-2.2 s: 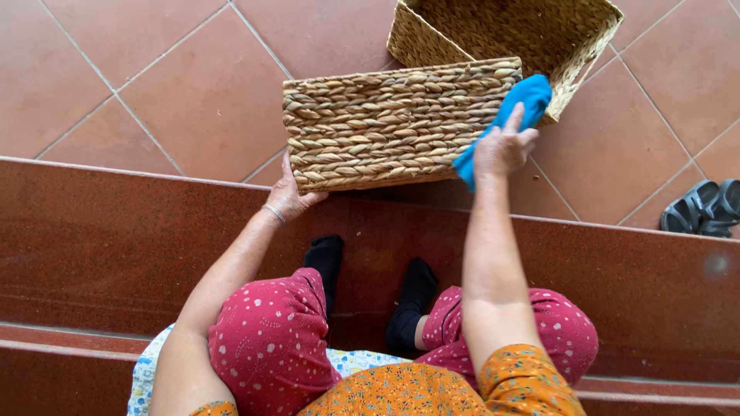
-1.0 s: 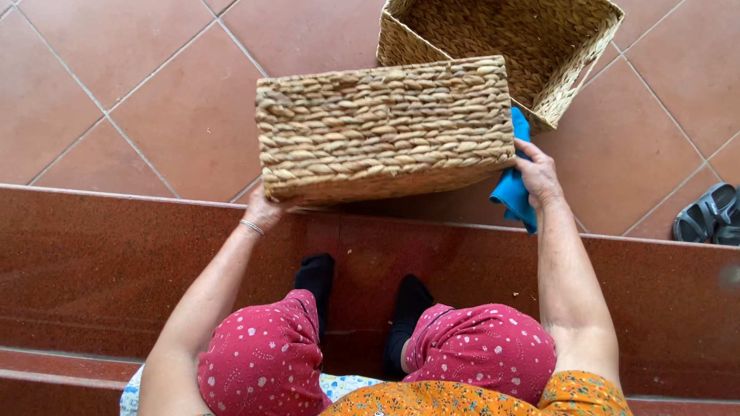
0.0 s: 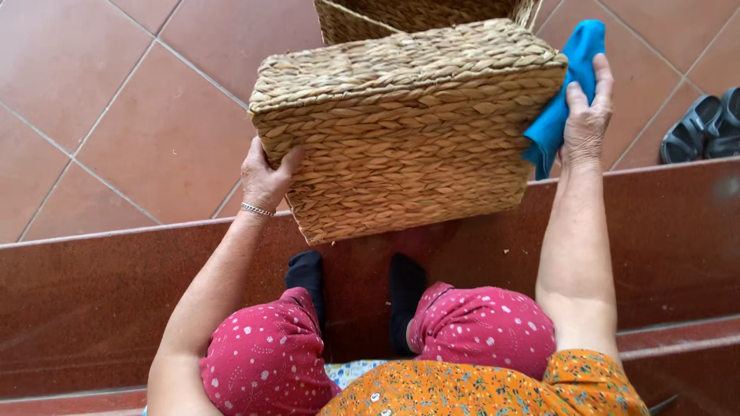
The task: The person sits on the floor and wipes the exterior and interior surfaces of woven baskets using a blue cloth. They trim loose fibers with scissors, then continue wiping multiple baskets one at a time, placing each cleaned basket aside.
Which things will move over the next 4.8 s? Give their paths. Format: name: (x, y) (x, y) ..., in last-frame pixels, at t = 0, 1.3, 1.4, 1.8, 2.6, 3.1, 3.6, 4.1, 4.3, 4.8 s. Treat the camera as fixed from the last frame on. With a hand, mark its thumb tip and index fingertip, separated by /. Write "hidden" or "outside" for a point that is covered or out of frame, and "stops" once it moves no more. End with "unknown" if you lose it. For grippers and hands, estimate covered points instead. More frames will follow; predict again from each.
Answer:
blue cloth: (567, 92) (407, 126) (332, 188) (517, 71) (559, 95) (373, 204) (432, 166) (513, 150) (552, 115) (347, 215)
large woven basket: (405, 133) (414, 143) (413, 140) (414, 147) (416, 146) (423, 141) (421, 148) (424, 143) (421, 148) (430, 147)
left hand: (298, 148)/(277, 134) (316, 205)/(296, 177) (317, 206)/(300, 178) (321, 206)/(306, 177) (335, 227)/(311, 185) (332, 223)/(312, 186) (331, 222)/(311, 187) (336, 243)/(321, 200) (336, 245)/(326, 201) (337, 249)/(329, 209)
right hand: (572, 91)/(593, 63) (409, 165)/(395, 139) (359, 201)/(332, 187) (510, 89)/(520, 59) (536, 117)/(554, 83) (394, 224)/(367, 212) (437, 196)/(427, 168) (505, 177)/(515, 148) (531, 123)/(576, 93) (373, 236)/(340, 223)

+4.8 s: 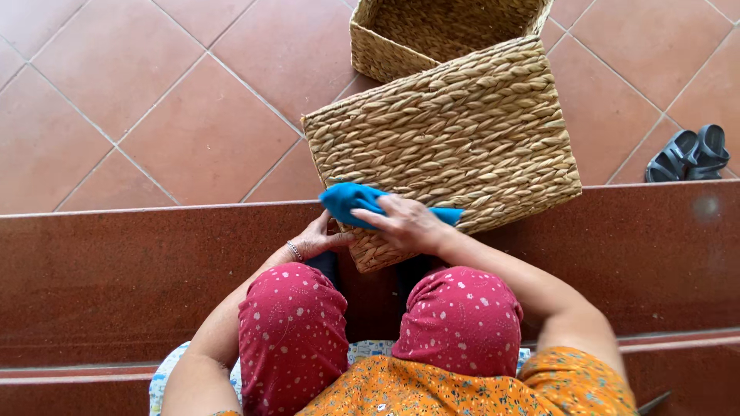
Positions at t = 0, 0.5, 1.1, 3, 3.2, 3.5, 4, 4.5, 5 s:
blue cloth: (364, 205) (530, 179) (554, 175) (628, 66) (593, 97) (522, 119) (554, 135) (558, 124) (553, 124)
large woven basket: (442, 150) (436, 160) (431, 147) (515, 8) (493, 9) (461, 32) (449, 56) (431, 50) (434, 54)
rectangular woven basket: (445, 29) (445, 29) (445, 29) (445, 29) (445, 29) outside (423, 8) (423, 21) hidden
left hand: (351, 240)/(343, 205) (349, 243)/(340, 205) (342, 226)/(343, 213) unknown
right hand: (387, 227)/(358, 211) (509, 198)/(534, 170) (537, 196)/(567, 164) (662, 14)/(636, 21) (616, 54)/(609, 54) (546, 75)/(548, 69) (592, 75)/(578, 80) (581, 67)/(580, 69) (581, 65)/(579, 64)

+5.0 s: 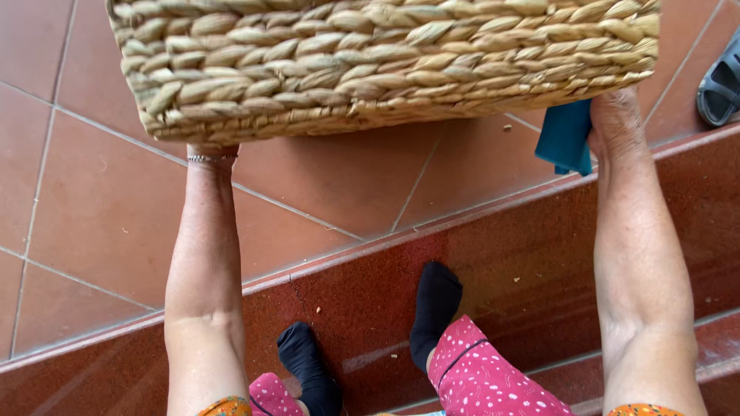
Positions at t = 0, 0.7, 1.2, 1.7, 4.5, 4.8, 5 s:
blue cloth: (567, 133) (534, 157) (443, 190) (361, 216) outside outside outside
large woven basket: (387, 60) (402, 55) (223, 137) (109, 217) (469, 304) stops
left hand: (195, 82)/(210, 69) (218, 117)/(227, 102) (138, 247)/(154, 219) (76, 287)/(91, 266) (405, 141)/(402, 131) (696, 341)/(731, 322) outside
right hand: (597, 58)/(587, 33) (553, 101)/(538, 100) (436, 135)/(430, 123) (341, 202)/(340, 180) outside outside outside

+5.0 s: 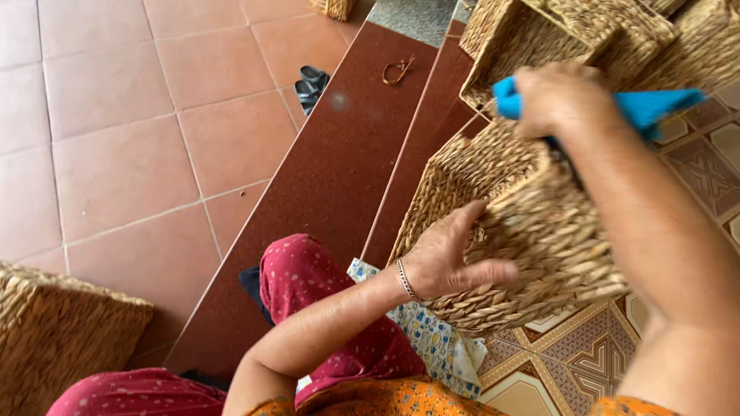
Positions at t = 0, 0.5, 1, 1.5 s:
blue cloth: (630, 107) (573, 148) (538, 172) (441, 131)
woven basket with handle slots: (509, 225) (474, 186) (383, 155) (271, 127)
left hand: (506, 274)/(482, 199) (419, 155)/(418, 158) (261, 127)/(268, 114) (66, 137)/(82, 112)

